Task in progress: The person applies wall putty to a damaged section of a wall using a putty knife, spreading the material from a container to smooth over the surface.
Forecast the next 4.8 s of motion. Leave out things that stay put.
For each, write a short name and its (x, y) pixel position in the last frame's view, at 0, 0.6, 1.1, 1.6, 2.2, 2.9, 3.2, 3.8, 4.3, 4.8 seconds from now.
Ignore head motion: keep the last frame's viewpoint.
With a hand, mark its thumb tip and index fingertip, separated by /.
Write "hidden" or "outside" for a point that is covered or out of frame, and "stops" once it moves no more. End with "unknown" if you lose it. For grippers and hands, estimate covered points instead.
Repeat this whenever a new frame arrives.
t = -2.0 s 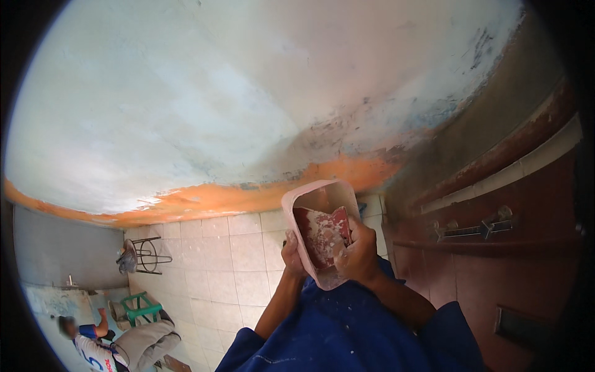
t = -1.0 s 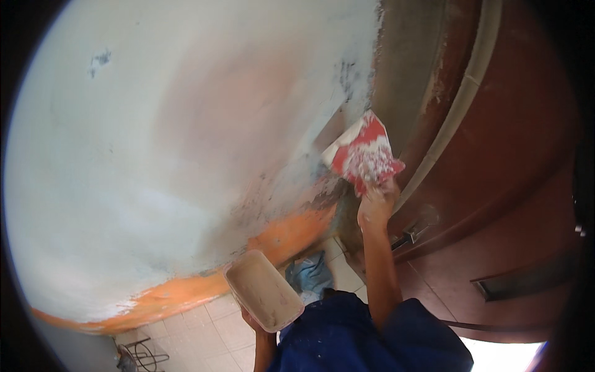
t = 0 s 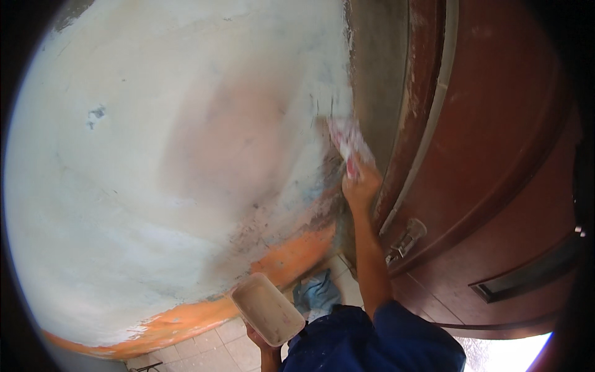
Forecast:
red putty knife: (350, 145) (337, 179) (329, 153) (336, 110) (356, 130) (355, 123) (332, 157) (333, 112) (353, 121) (335, 194)
rectangular plastic putty container: (268, 310) (264, 315) (266, 323) (265, 321) (263, 320) (264, 317) (264, 319) (259, 318) stops
left hand: (250, 321)/(257, 306) (242, 324)/(252, 311) (248, 331)/(253, 319) (248, 331)/(252, 319) (253, 331)/(251, 318) (252, 329)/(251, 317) (248, 331)/(252, 317) (246, 330)/(248, 315) (252, 323)/(248, 313) (242, 331)/(247, 316)
right hand: (349, 163)/(352, 147) (343, 187)/(341, 173) (333, 168)/(334, 156) (342, 142)/(342, 123) (357, 151)/(358, 132) (353, 148)/(356, 126) (329, 177)/(330, 161) (338, 130)/(338, 116) (355, 144)/(356, 124) (341, 205)/(340, 190)

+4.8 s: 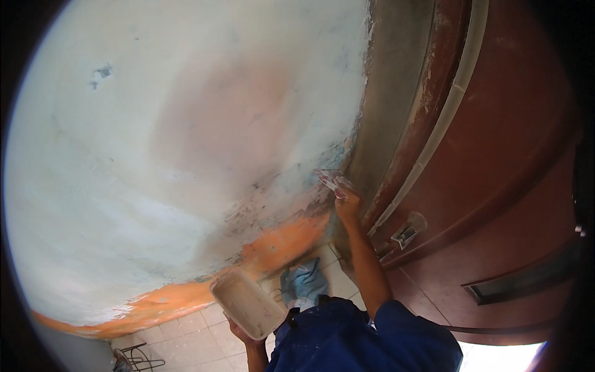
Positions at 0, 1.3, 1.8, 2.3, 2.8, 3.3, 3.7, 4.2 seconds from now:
red putty knife: (334, 181) (341, 145) (345, 87) (338, 158) (329, 107) (341, 165) (341, 107) (357, 127)
rectangular plastic putty container: (247, 303) (247, 307) (247, 309) (244, 309) (244, 315) (242, 311) (241, 311) (243, 304)
right hand: (339, 193)/(339, 178) (347, 155)/(349, 148) (354, 107)/(355, 95) (348, 167)/(349, 163) (334, 123)/(340, 120) (347, 169)/(350, 168) (339, 126)/(344, 116) (360, 147)/(362, 136)

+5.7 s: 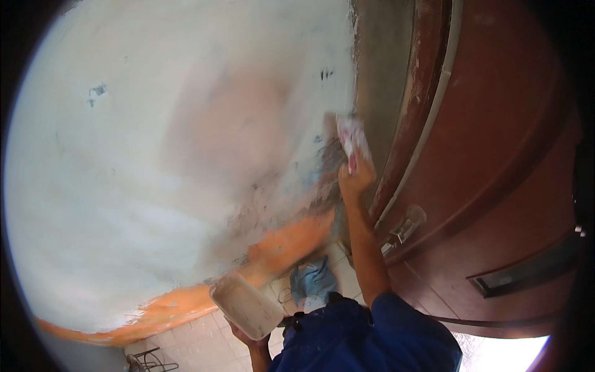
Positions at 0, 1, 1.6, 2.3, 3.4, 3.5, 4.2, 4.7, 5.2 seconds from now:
red putty knife: (351, 139) (339, 133) (339, 135) (349, 149) (337, 192) (338, 197) (329, 187) (317, 94) (349, 107)
right hand: (347, 161)/(353, 144) (339, 153)/(340, 137) (342, 156)/(339, 143) (341, 176)/(343, 160) (336, 202)/(335, 189) (342, 207)/(341, 194) (335, 190)/(330, 181) (318, 130)/(314, 112) (347, 132)/(350, 120)

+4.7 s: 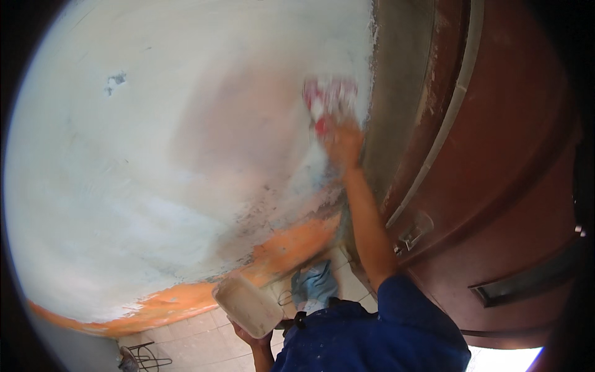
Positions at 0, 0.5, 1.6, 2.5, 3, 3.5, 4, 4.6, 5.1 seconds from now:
red putty knife: (329, 100) (360, 115) (327, 199) (356, 177) (303, 197) (305, 199) (359, 163) stops
rectangular plastic putty container: (247, 305) (246, 306) (249, 306) (244, 302) (245, 295) (248, 304) (245, 306) (250, 304) (262, 295)
left hand: (234, 318)/(237, 302) (239, 317)/(236, 303) (243, 315)/(239, 302) (238, 313)/(237, 300) (236, 306)/(236, 293) (244, 312)/(240, 300) (243, 316)/(235, 302) (246, 315)/(240, 302) (247, 306)/(252, 292)
right hand: (328, 136)/(325, 118) (357, 139)/(360, 127) (333, 211)/(330, 200) (346, 194)/(346, 192) (309, 211)/(309, 209) (314, 212)/(314, 208) (353, 181)/(351, 176) (347, 179)/(348, 168) (350, 176)/(354, 171)

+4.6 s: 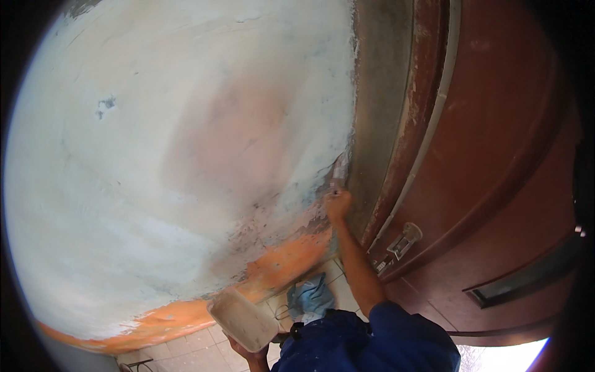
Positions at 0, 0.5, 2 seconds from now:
red putty knife: (339, 173) (342, 172) (304, 222)
rectangular plastic putty container: (243, 320) (253, 311) (259, 306)
left hand: (238, 331)/(233, 318) (239, 322)/(244, 308) (237, 315)/(247, 302)
right hand: (332, 193)/(332, 182) (335, 190)/(338, 185) (313, 224)/(317, 215)

